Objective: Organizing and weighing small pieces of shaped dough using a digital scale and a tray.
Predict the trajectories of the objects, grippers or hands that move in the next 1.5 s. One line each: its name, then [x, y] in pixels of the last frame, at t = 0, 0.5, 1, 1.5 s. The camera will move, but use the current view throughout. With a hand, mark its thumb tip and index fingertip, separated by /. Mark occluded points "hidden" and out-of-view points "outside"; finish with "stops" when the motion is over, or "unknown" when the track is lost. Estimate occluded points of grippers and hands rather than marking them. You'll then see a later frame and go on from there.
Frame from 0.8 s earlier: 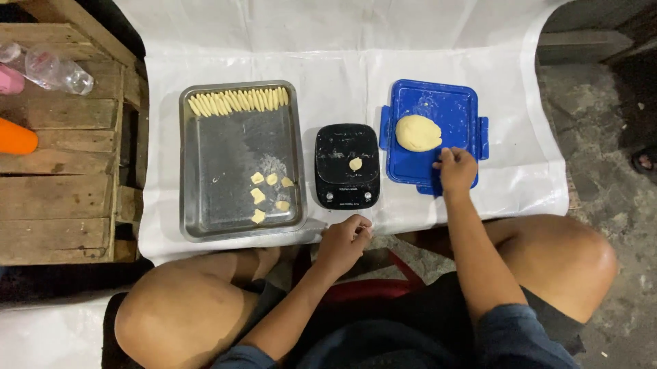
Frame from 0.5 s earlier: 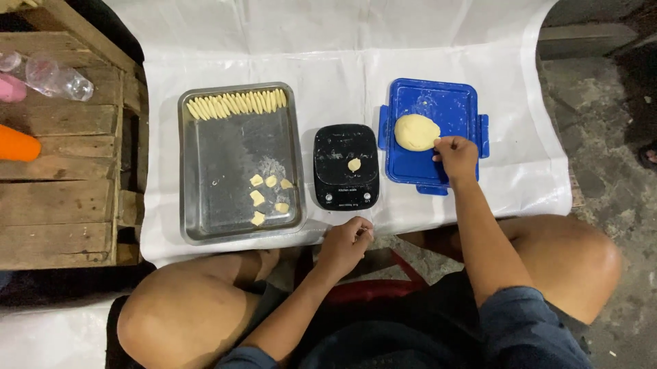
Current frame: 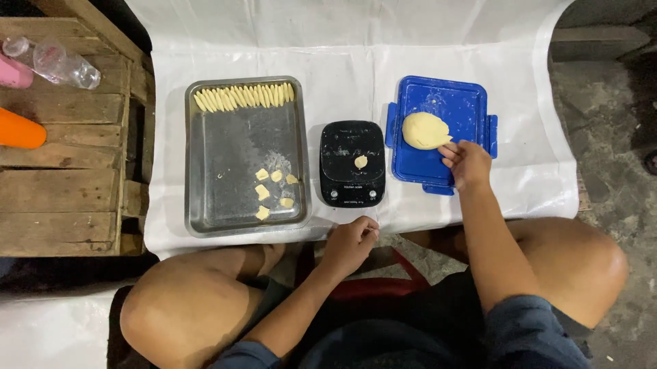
left hand: [376, 232]/[377, 228] [374, 230]/[376, 224] [372, 227]/[372, 220] [360, 199]/[378, 221]
right hand: [459, 142]/[458, 145] [360, 160]/[359, 160] [361, 169]/[360, 160] [371, 219]/[366, 227]

